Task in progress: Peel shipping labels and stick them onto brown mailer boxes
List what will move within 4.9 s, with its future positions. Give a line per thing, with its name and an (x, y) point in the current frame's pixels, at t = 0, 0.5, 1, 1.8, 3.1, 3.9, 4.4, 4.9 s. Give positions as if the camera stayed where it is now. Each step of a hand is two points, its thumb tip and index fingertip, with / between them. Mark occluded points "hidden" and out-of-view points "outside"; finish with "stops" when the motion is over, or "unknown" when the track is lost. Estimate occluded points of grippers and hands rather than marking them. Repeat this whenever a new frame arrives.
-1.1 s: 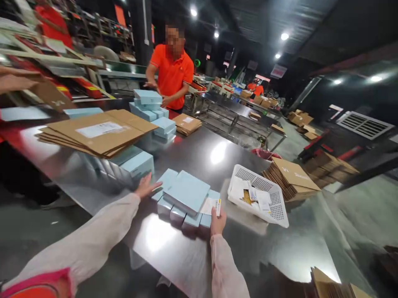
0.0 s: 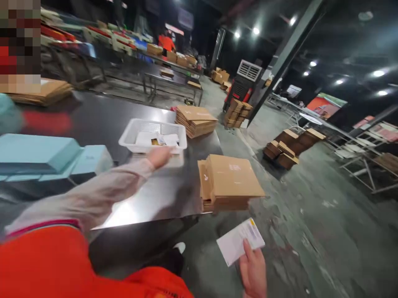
shipping label strip with backing paper: (239, 241) (276, 194) (314, 181) (270, 161) (280, 169) (252, 176) (266, 181) (253, 178)
flat brown mailer box: (233, 175) (233, 175) (233, 175) (233, 175) (233, 175) (233, 175) (233, 175) (235, 164)
white shipping label: hidden hidden hidden hidden hidden (242, 173) (235, 177) (240, 167)
left hand: (175, 158)/(178, 156) (278, 183)/(266, 179) (313, 181)/(309, 179) (279, 156)/(274, 158) (276, 164)/(273, 165) (256, 176)/(252, 178) (269, 183)/(263, 183) (250, 176)/(244, 177)
right hand: (246, 241)/(244, 233) (279, 188)/(275, 188) (317, 176)/(309, 178) (266, 156)/(263, 158) (276, 162)/(278, 163) (235, 168)/(230, 166) (240, 181)/(229, 181) (237, 154)/(228, 155)

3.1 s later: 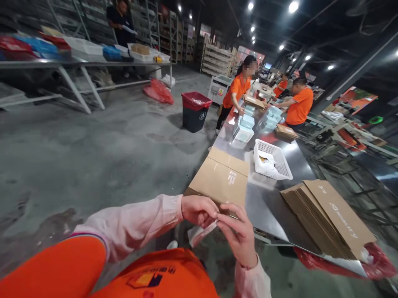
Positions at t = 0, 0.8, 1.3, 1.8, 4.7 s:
shipping label strip with backing paper: (203, 231) (209, 209) (193, 208) (206, 197) (235, 192)
flat brown mailer box: (221, 180) (221, 180) (221, 180) (232, 181) (275, 206)
white shipping label: hidden (218, 183) (215, 183) (225, 184) (272, 211)
left hand: (217, 219)/(216, 221) (207, 206)/(206, 208) (189, 205)/(194, 198) (212, 177)/(214, 174) (243, 194)/(234, 194)
right hand: (221, 223)/(217, 218) (227, 173)/(230, 175) (210, 184)/(215, 171) (249, 199)/(247, 193) (290, 219)/(295, 217)

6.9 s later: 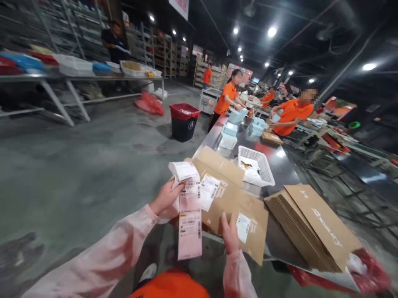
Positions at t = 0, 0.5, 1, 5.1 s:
shipping label strip with backing paper: (188, 207) (195, 229) (164, 224) (194, 201)
flat brown mailer box: (217, 205) (240, 223) (240, 223) hidden
flat brown mailer box: (219, 164) (219, 164) (219, 164) (235, 207)
white shipping label: (212, 210) (236, 228) (236, 228) hidden
white shipping label: hidden (201, 215) (175, 213) (234, 211)
left hand: (187, 185)/(186, 182) (178, 238)/(181, 235) (171, 210)/(171, 210) (193, 196)/(194, 201)

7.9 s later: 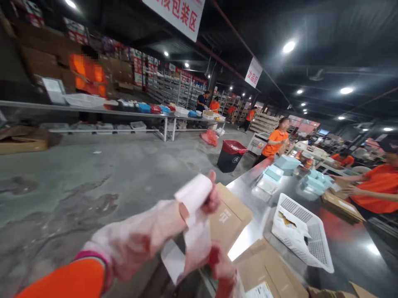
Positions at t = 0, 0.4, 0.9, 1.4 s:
shipping label strip with backing paper: hidden (146, 244) outside hidden

